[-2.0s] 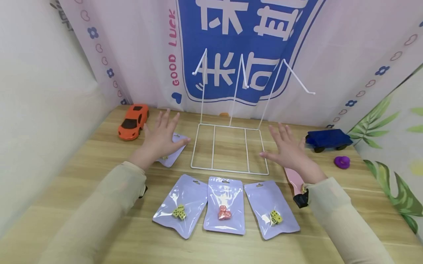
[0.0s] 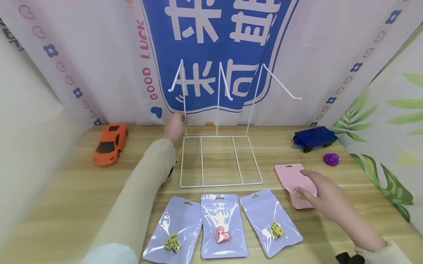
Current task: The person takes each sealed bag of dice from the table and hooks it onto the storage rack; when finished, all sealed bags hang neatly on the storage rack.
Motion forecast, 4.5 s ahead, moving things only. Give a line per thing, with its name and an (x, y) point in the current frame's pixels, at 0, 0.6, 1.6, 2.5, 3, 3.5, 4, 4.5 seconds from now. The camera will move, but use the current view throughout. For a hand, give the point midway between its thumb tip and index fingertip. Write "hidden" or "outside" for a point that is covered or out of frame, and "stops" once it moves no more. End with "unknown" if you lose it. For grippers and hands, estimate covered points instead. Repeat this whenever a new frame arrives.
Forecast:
pink bag of yellow dice: (295, 186) (297, 185) (298, 150) (292, 125) (279, 111) (269, 99) (264, 92) (264, 92)
right hand: (292, 180) (294, 181) (298, 149) (290, 122) (281, 109) (271, 101) (267, 96) (266, 96)

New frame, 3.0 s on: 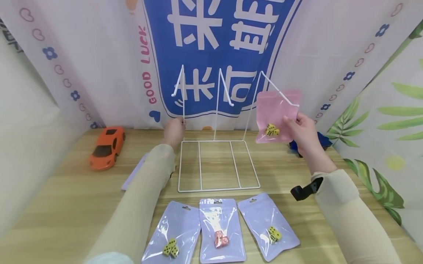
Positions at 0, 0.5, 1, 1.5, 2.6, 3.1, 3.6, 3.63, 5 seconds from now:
pink bag of yellow dice: (277, 117) (266, 105) (260, 97) stops
purple bag of yellow dice: (268, 226) (268, 226) (268, 226) (268, 226) (268, 226) (267, 219) (276, 202) (276, 201) (289, 129)
right hand: (279, 115) (269, 107) (265, 102) (264, 102) (260, 210) (262, 206) (274, 199) (274, 198) (285, 128)

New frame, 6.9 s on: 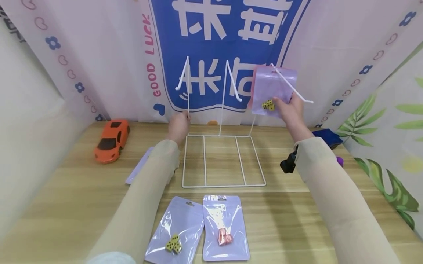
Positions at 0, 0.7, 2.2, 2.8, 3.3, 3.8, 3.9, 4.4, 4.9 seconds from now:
purple bag of yellow dice: (274, 92) (266, 83) stops
purple bag of red dice: (225, 227) (225, 227) (231, 212) (236, 135) (236, 123) (234, 105) (232, 101) (228, 90) (228, 87)
right hand: (272, 96) (240, 187) (238, 196) (249, 120) (247, 104) (242, 89) (240, 86) (235, 74) (234, 70)

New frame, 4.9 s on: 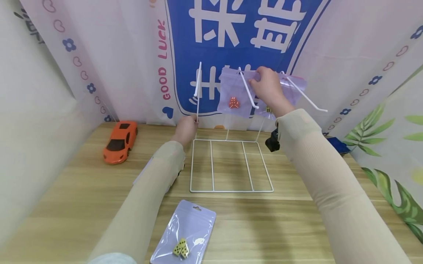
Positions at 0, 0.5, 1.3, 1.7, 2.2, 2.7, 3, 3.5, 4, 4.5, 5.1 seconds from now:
purple bag of yellow dice: (185, 234) (185, 234) (183, 234) (183, 233) (203, 231) (205, 231) (207, 229) (235, 162) (249, 129) (245, 115) (239, 98)
right hand: (246, 76) (246, 104) (186, 222) (186, 222) (197, 216) (206, 207) (211, 201) (244, 148) (260, 110) (254, 97) (250, 84)

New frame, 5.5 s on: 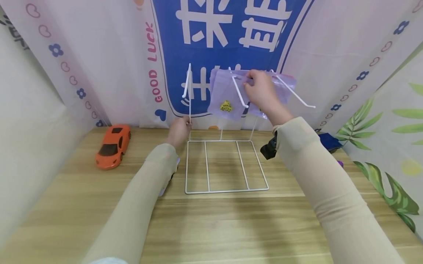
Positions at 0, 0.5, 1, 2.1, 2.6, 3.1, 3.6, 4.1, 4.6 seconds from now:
purple bag of yellow dice: (229, 95) (230, 96) (240, 98) stops
purple bag of yellow dice: (168, 180) (168, 180) (168, 180) (160, 172) (159, 171) (205, 152) (239, 133) (235, 128) (230, 112)
left hand: (186, 125) (186, 125) (186, 125) (151, 171) (146, 162) (187, 151) (221, 132) (219, 127) (214, 112)
right hand: (239, 82) (242, 96) (230, 141) (252, 167) stops

